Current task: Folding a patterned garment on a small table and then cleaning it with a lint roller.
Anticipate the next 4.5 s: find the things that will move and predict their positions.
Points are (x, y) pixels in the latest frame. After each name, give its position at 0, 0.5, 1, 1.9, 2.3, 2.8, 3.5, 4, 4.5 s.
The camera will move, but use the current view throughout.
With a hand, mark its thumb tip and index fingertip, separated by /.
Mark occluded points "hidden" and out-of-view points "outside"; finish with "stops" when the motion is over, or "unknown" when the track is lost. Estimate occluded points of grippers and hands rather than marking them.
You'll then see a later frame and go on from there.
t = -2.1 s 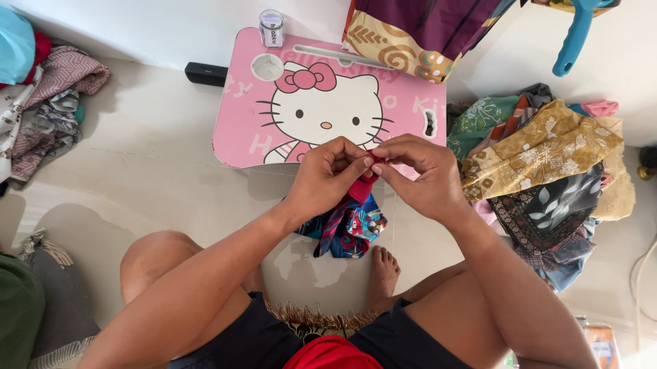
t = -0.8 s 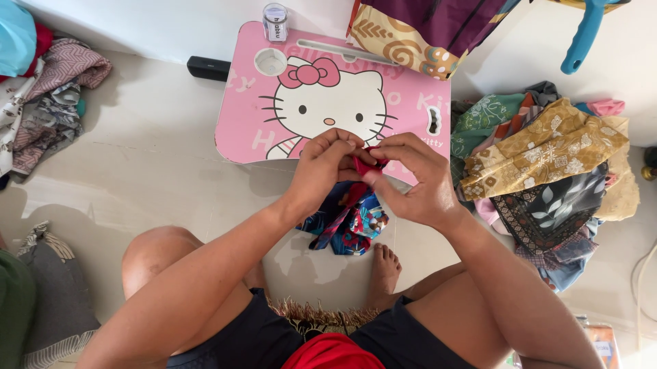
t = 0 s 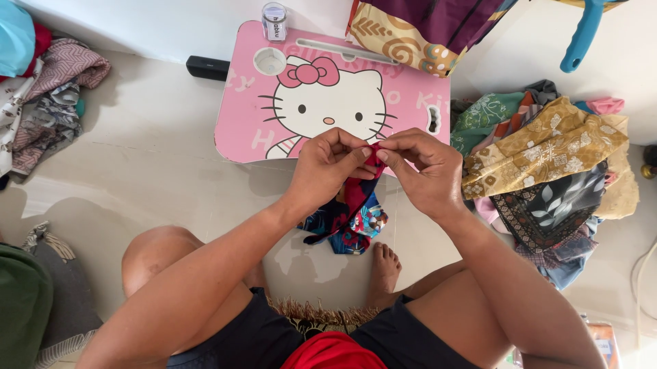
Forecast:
navy floral scarf: (351, 210) (350, 210) (349, 209) (347, 210) (348, 211) (359, 215) (420, 169) (416, 171) (388, 161)
left hand: (365, 150)/(367, 148) (367, 150)/(368, 146) (375, 158)/(374, 151) (372, 150)/(366, 151) (371, 163)/(365, 159) (386, 182)/(382, 171) (329, 207)/(316, 204) (289, 173)/(264, 171) (226, 113)/(217, 108)
right hand: (381, 152)/(382, 143) (387, 150)/(395, 141) (390, 145)/(398, 140) (380, 149)/(380, 142) (384, 156)/(388, 143) (422, 168)/(430, 153) (613, 104)/(646, 96) outside (615, 150)/(652, 143)

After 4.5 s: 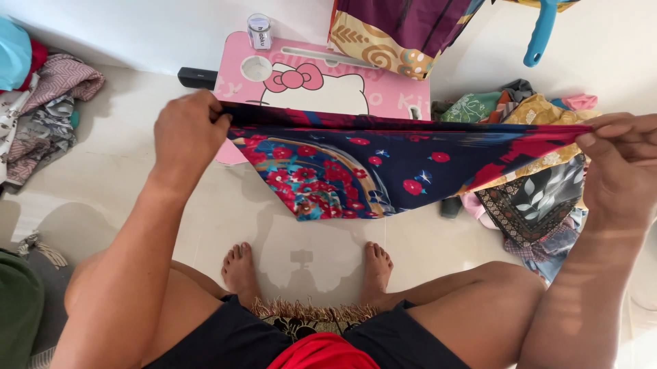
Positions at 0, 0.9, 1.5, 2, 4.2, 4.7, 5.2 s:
navy floral scarf: (375, 159) (320, 173) (326, 222) (346, 169) (326, 235) (333, 120) (332, 104)
left hand: (221, 120)/(213, 115) (132, 158)/(126, 153) (121, 127)/(123, 116) (139, 109)/(141, 108) (98, 105)/(107, 83) (235, 40)/(234, 37) (226, 45)/(227, 41)
right hand: (587, 142)/(618, 133) (525, 203)/(517, 191) (553, 167)/(559, 151) (557, 154)/(559, 145) unknown

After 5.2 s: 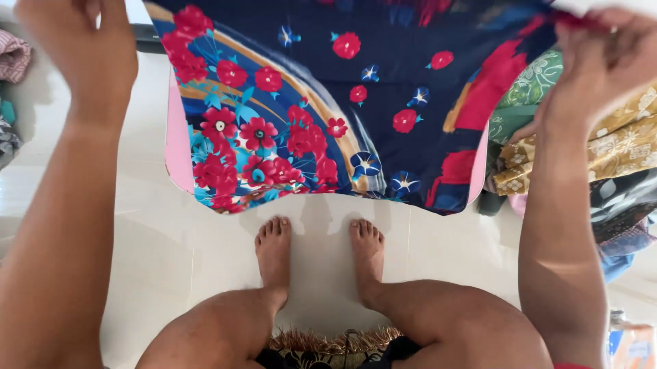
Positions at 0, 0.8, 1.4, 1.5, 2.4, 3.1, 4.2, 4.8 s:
navy floral scarf: (331, 108) (329, 134) (333, 154) (333, 154) (330, 115) (329, 117) (327, 128) (321, 152)
left hand: (120, 5)/outside (199, 116)/(204, 102) (166, 186)/(173, 169) (177, 202)/(182, 193) (245, 105)/(224, 68) (191, 173)/(195, 165) (180, 189)/(183, 186) (202, 205)/(202, 203)
right hand: (584, 26)/(612, 16) (464, 133)/(456, 132) (501, 213)/(496, 201) (484, 221)/(478, 214) (429, 109)/(443, 77) (457, 181)/(454, 177) (463, 194)/(457, 193) (432, 222)/(449, 204)

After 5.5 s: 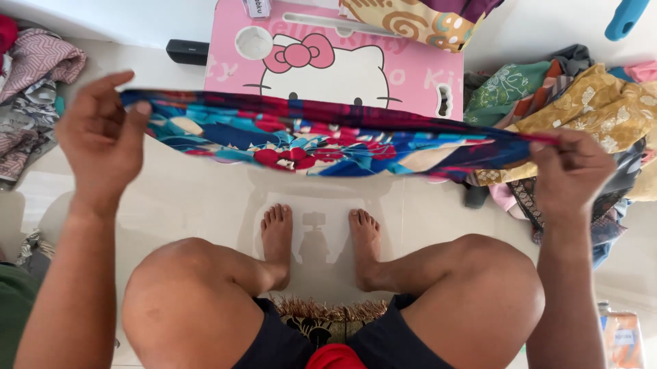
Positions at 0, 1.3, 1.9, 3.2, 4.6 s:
navy floral scarf: (334, 135) (338, 140) (340, 139) (330, 172) (363, 214)
left hand: (145, 108)/(129, 77) (236, 97)/(238, 84) (239, 92)/(232, 86) (87, 164)/(70, 153) (121, 238)/(102, 192)
right hand: (541, 145)/(544, 135) (450, 117)/(448, 105) (451, 119)/(454, 113) (582, 199)/(596, 192) outside

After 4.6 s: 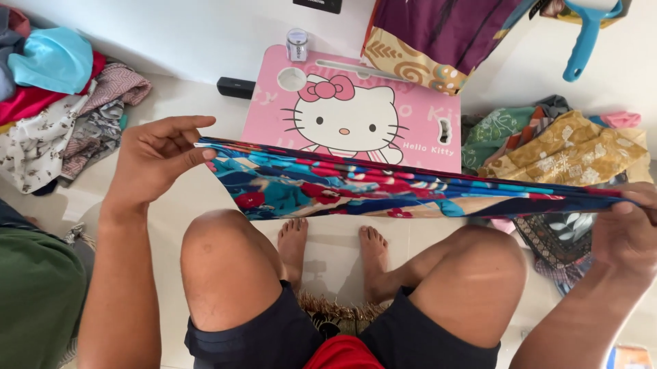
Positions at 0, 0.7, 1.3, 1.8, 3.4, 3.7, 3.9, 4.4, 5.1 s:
navy floral scarf: (375, 188) (368, 144) (361, 108) (358, 99) (365, 119) stops
blue-handled lint roller: (588, 31) (588, 31) (588, 31) (588, 31) (588, 31) (588, 31) outside (587, 22) (345, 85)
left hand: (210, 157)/(208, 122) (228, 88)/(228, 68) (284, 66)/(284, 61) (312, 115)/(300, 95) (297, 237)/(296, 224) (385, 241)/(393, 244) (385, 240)/(398, 239) (281, 149)/(279, 116) (348, 183)/(355, 164)
right hand: (622, 206)/(630, 197) (557, 140)/(561, 131) (458, 104)/(464, 106) (408, 138)/(427, 120) (549, 146)/(552, 131) (620, 54)/(592, 68) (583, 54)/(592, 52) (516, 125)/(545, 106) (356, 124)/(358, 111)

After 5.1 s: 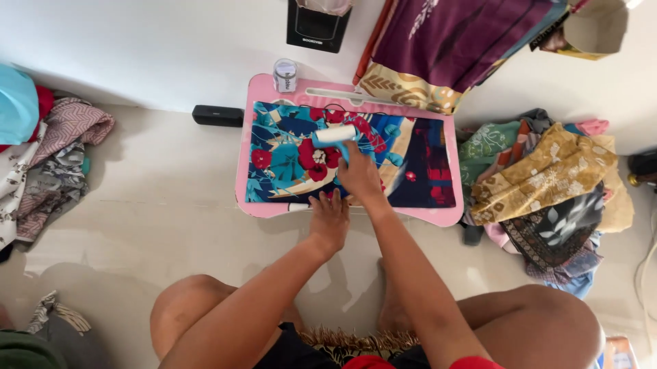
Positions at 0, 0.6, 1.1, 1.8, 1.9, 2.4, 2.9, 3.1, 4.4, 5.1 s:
navy floral scarf: (351, 156) (350, 153) (346, 156) (339, 154) (340, 153) (338, 151) (342, 152) stops
blue-handled lint roller: (338, 141) (326, 172) (312, 129) (296, 150) (328, 152) (399, 170) (262, 157) (250, 155) (322, 168) (341, 184)
left hand: (339, 223)/(343, 200) (336, 222)/(335, 205) (329, 221)/(336, 202) (326, 219)/(336, 202) (327, 221)/(337, 204) (329, 223)/(332, 208) (332, 237)/(348, 218) (330, 238)/(349, 217) (321, 218)/(326, 200) (318, 224)/(326, 201)
right hand: (342, 161)/(342, 145) (333, 192)/(334, 176) (328, 144)/(330, 130) (324, 155)/(314, 141) (356, 159)/(346, 145) (426, 177)/(419, 163) (292, 162)/(281, 149) (281, 162)/(271, 148) (329, 185)/(333, 171) (346, 203)/(351, 191)

